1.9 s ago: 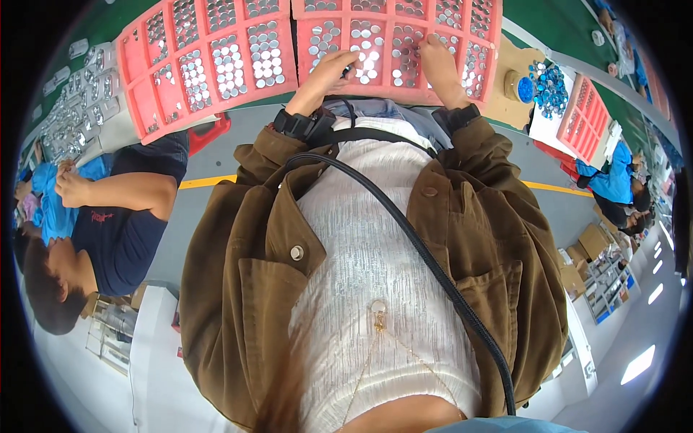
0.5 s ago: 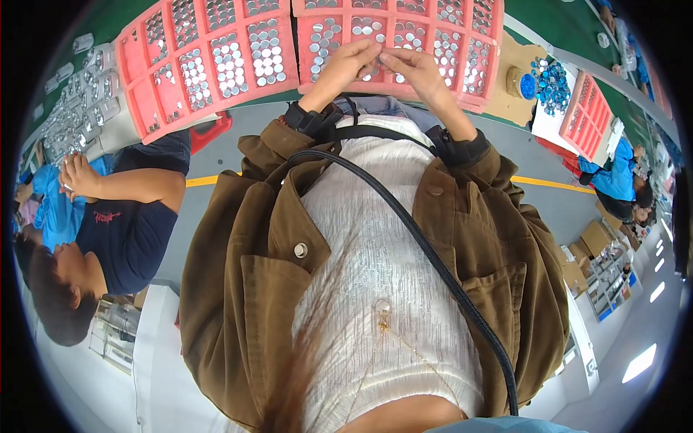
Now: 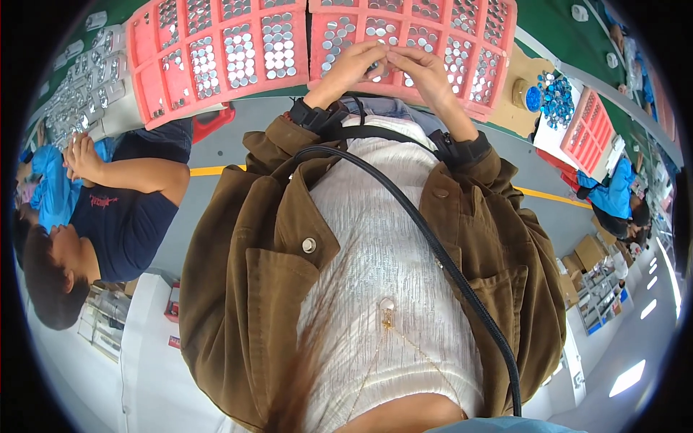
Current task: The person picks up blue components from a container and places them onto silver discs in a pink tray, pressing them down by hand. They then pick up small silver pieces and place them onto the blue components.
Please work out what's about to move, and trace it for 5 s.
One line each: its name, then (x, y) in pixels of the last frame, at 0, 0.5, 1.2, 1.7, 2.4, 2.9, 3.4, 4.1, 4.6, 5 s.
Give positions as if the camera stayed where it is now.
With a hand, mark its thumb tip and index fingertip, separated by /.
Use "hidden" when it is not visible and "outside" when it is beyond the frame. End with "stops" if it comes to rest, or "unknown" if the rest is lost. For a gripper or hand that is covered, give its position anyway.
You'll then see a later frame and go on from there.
small stack of blue-filmed silver discs: (375, 67) (348, 63) (349, 61) (349, 60) (349, 62) (351, 62) (355, 69) (378, 72) (384, 68) (388, 67)
left hand: (386, 46)/(386, 63) (350, 45)/(351, 57) (352, 44)/(352, 56) (353, 42)/(353, 56) (357, 45)/(357, 57) (358, 45)/(358, 57) (368, 50)/(367, 62) (396, 58)/(390, 73) (401, 57)/(396, 68) (401, 58)/(400, 67)
right hand: (394, 57)/(385, 52) (403, 58)/(402, 53) (397, 65)/(394, 60) (395, 66)/(396, 58) (389, 72)/(392, 68) (393, 72)/(394, 68) (396, 70)/(400, 64) (512, 89)/(518, 87) (538, 89)/(538, 90) (542, 96)/(544, 98)

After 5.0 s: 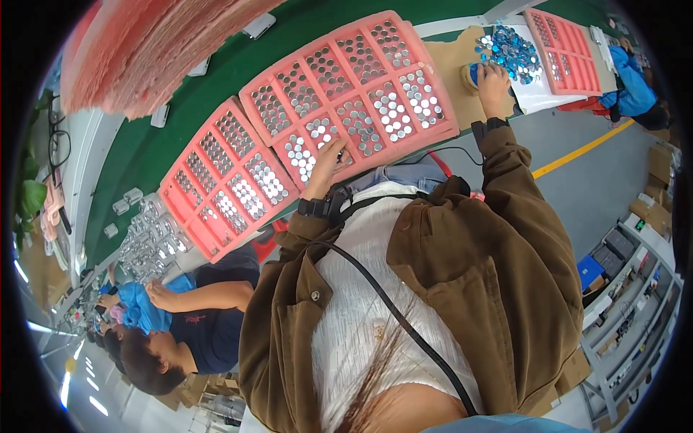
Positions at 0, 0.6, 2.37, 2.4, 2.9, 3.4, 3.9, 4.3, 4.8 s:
small silver disc: hidden hidden (331, 129) (332, 128) (330, 133) (343, 137) (354, 138) (337, 147) (289, 135)
left hand: (344, 141)/(348, 148) (321, 137)/(327, 132) (328, 129)/(336, 131) (328, 129)/(336, 131) (328, 130)/(336, 137) (342, 133)/(348, 141) (352, 136)/(354, 145) (329, 143)/(334, 148) (277, 180)/(285, 182)
right hand: (480, 67)/(485, 67) (332, 151)/(331, 143) (339, 127)/(335, 125) (338, 127)/(334, 124) (334, 134)/(334, 135) (348, 135)/(345, 139) (360, 138)/(355, 141) (343, 144)/(336, 145) (291, 140)/(287, 135)

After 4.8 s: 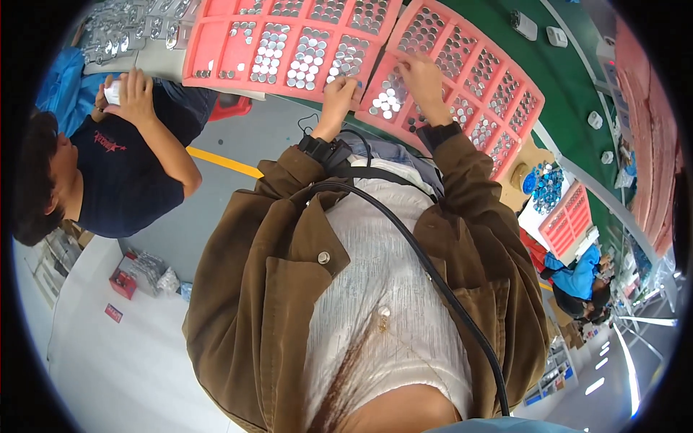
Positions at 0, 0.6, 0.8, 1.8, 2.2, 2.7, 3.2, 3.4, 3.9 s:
small stack of blue-filmed silver discs: hidden hidden hidden (469, 152) (505, 180) (510, 182) hidden hidden hidden
left hand: (355, 78)/(357, 86) (358, 81)/(359, 89) (375, 85)/(376, 94) (481, 146)/(476, 153) (514, 173)/(509, 179) (517, 173)/(513, 181) (521, 165)/(517, 174) (551, 199)/(549, 192) (549, 207)/(553, 205)
right hand: (400, 67)/(400, 60) (398, 76)/(401, 69) (388, 90)/(391, 86) (528, 172)/(530, 172) (524, 179)/(526, 176) (538, 168)/(542, 166) (546, 169)/(541, 162) (549, 181)/(539, 171) (549, 181)/(551, 182)

